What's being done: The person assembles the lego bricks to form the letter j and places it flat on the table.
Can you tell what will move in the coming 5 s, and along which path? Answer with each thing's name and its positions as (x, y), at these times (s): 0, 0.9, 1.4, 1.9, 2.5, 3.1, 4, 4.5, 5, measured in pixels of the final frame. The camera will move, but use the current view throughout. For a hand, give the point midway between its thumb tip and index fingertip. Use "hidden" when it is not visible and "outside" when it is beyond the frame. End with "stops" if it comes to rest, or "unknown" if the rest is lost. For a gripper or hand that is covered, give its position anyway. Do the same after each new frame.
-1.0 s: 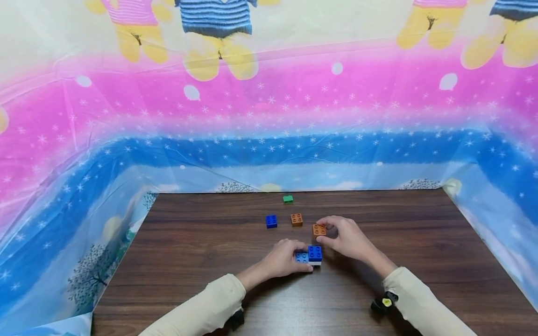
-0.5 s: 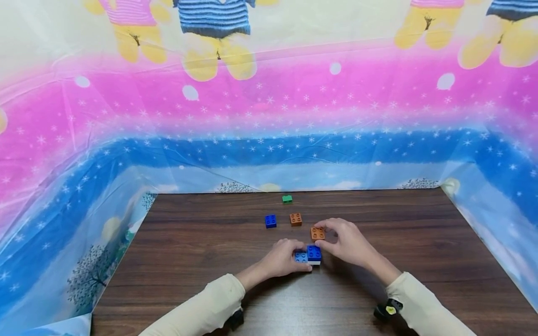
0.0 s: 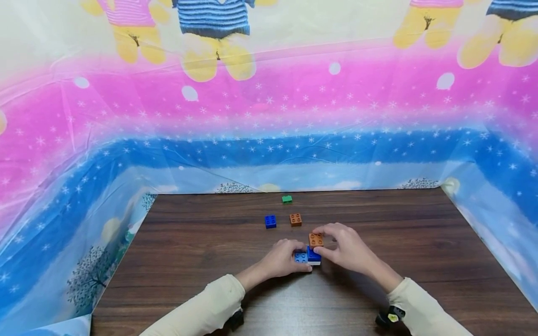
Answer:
right hand: (306, 238) (305, 246) (304, 246) (305, 246) (306, 248) (305, 246) (312, 227) (306, 220) (299, 216)

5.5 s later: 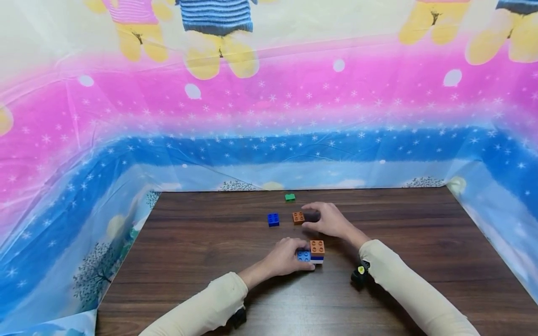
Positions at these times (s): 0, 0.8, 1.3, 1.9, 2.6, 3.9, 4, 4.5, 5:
orange square lego brick: (298, 217) (298, 217) (298, 217) (303, 213) (309, 210) (318, 231) (318, 233) (319, 240) (318, 242)
right hand: (296, 213) (291, 215) (291, 215) (295, 211) (301, 209) (309, 230) (309, 230) (310, 238) (309, 240)

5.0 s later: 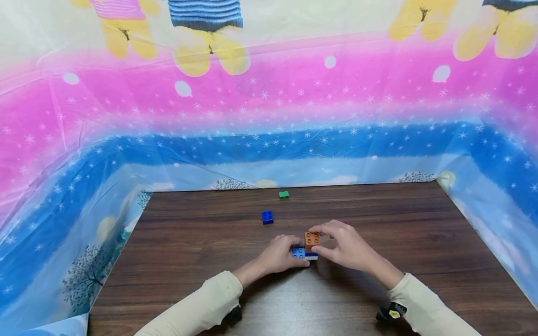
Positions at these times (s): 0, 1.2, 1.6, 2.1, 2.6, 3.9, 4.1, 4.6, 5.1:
right hand: (304, 237) (304, 237) (304, 239) (304, 239) (304, 238) (296, 210) (289, 207) (276, 207) (266, 213)

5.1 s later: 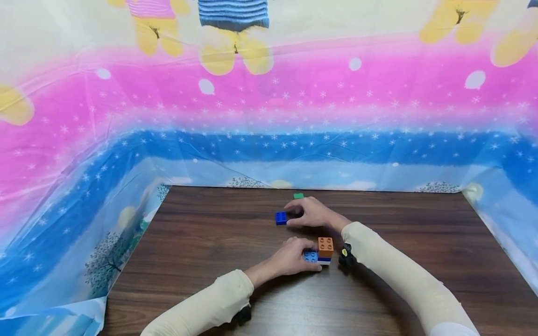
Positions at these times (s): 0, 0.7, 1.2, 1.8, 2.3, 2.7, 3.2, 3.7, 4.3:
dark blue square lego brick: (281, 218) (281, 217) (283, 217) (296, 214) (305, 212) (309, 209) (313, 213) (320, 220) (326, 229)
right hand: (280, 213) (275, 215) (278, 215) (290, 212) (298, 209) (302, 208) (307, 210) (312, 218) (318, 227)

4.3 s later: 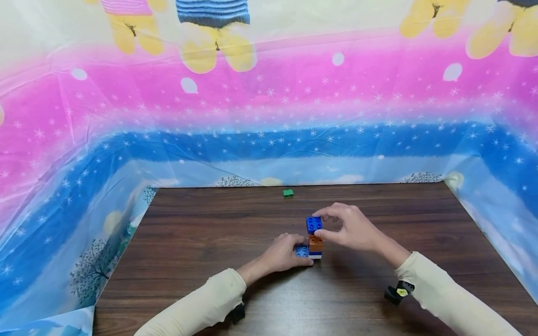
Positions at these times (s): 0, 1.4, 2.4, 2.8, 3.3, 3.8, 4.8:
dark blue square lego brick: (314, 224) (317, 234) stops
left hand: (307, 249) (307, 249) (306, 250) (307, 249) (306, 250) (306, 250) (286, 247)
right hand: (307, 222) (309, 232) stops

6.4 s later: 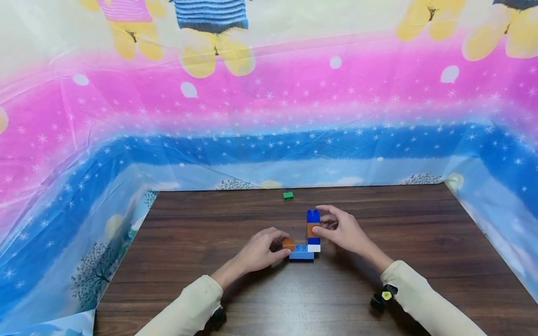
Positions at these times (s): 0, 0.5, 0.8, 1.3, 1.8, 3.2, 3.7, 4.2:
right hand: (307, 216) (307, 214) (306, 213) (305, 213) (305, 214) (303, 200) (292, 192) (284, 190)

